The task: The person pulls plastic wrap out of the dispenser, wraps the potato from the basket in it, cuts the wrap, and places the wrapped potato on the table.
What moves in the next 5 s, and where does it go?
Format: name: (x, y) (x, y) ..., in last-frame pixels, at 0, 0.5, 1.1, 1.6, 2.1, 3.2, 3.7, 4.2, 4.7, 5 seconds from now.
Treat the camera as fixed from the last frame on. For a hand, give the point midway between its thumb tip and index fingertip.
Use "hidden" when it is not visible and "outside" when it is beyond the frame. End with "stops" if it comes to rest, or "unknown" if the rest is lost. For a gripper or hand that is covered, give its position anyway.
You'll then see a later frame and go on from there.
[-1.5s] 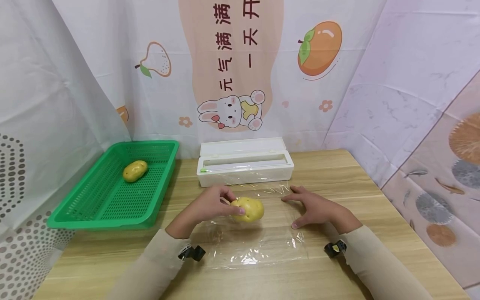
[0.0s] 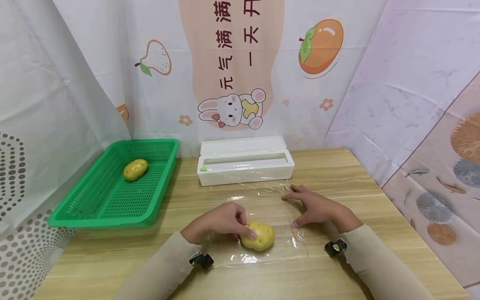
left hand: (246, 234) (246, 236) (247, 238) (247, 239) (244, 236) (254, 243) (252, 232) (249, 231) (227, 250) (220, 267)

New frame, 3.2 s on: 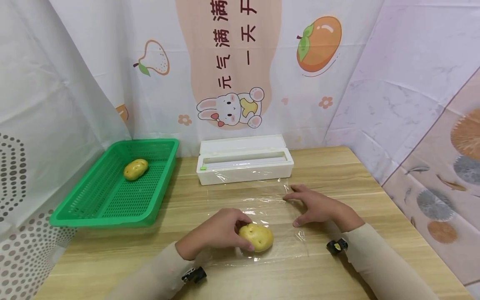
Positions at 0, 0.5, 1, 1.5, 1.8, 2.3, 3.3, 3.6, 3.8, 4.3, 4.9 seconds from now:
yellow potato: (256, 238) (255, 227) (254, 226) (254, 226) (254, 226) (254, 226) (254, 226) (254, 226) (254, 226) (254, 224) (253, 221)
left hand: (252, 241) (251, 230) (248, 229) (226, 248) (219, 265) (216, 270) (215, 252) (215, 244) (215, 240) (214, 232) (213, 225)
right hand: (289, 213) (288, 213) (288, 213) (290, 210) (291, 224) (297, 261) (294, 237) (293, 230) (292, 230) (289, 224) (287, 219)

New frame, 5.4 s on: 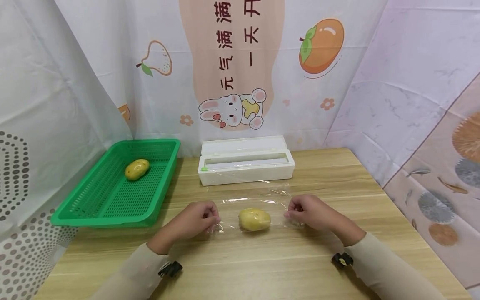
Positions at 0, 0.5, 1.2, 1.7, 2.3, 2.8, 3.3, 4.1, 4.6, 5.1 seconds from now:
left hand: (215, 222) (215, 221) (216, 220) (216, 217) (219, 223) (218, 223) (220, 226) (220, 231) (218, 230) (242, 236)
right hand: (288, 217) (287, 215) (291, 215) (289, 216) (287, 218) (287, 217) (288, 217) (290, 220) (289, 218) (267, 237)

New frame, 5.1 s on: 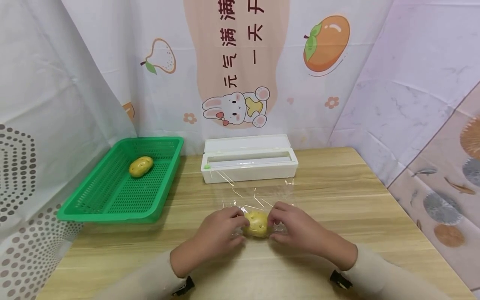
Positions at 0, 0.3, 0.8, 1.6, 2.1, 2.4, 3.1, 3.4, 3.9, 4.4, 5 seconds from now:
yellow potato: (257, 223) (256, 223) (256, 220) (255, 214) (255, 211) (255, 209) (253, 206) (252, 205) (252, 204) stops
clear plastic wrap sheet: (257, 212) (256, 210) (255, 209) (254, 205) (254, 203) (254, 201) (253, 199) (252, 197) stops
left hand: (244, 235) (246, 233) (247, 225) (245, 215) (245, 211) (248, 215) (245, 209) (243, 207) (241, 203) (241, 199) (240, 198)
right hand: (270, 236) (267, 236) (266, 228) (262, 220) (261, 215) (260, 213) (257, 207) (257, 206) (257, 204) (256, 204) (255, 201)

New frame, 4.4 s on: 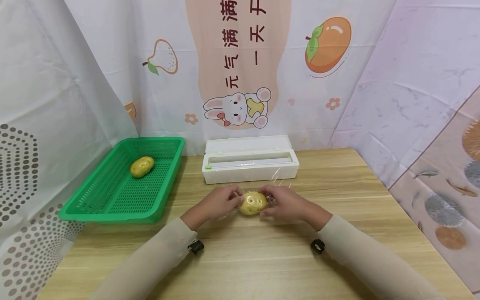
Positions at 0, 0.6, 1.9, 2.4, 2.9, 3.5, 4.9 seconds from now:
clear plastic wrap sheet: (253, 196) (253, 195) (251, 195) (227, 197) stops
left hand: (242, 200) (241, 198) (230, 189) (209, 173) (205, 164) stops
right hand: (257, 205) (256, 201) (260, 197) (256, 192) (236, 173) (213, 172) (204, 168)

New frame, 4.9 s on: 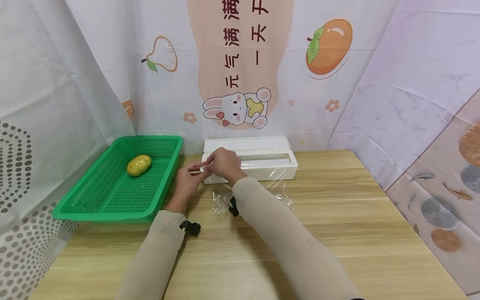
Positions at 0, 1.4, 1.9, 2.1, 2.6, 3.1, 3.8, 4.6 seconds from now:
green slide cutter tab: (208, 166) (211, 168) (221, 168) (226, 167) (236, 167) (245, 166) (248, 166) (265, 166)
right hand: (202, 168) (209, 170) (219, 169) (226, 169) (236, 168) (243, 167) (248, 167) (265, 165)

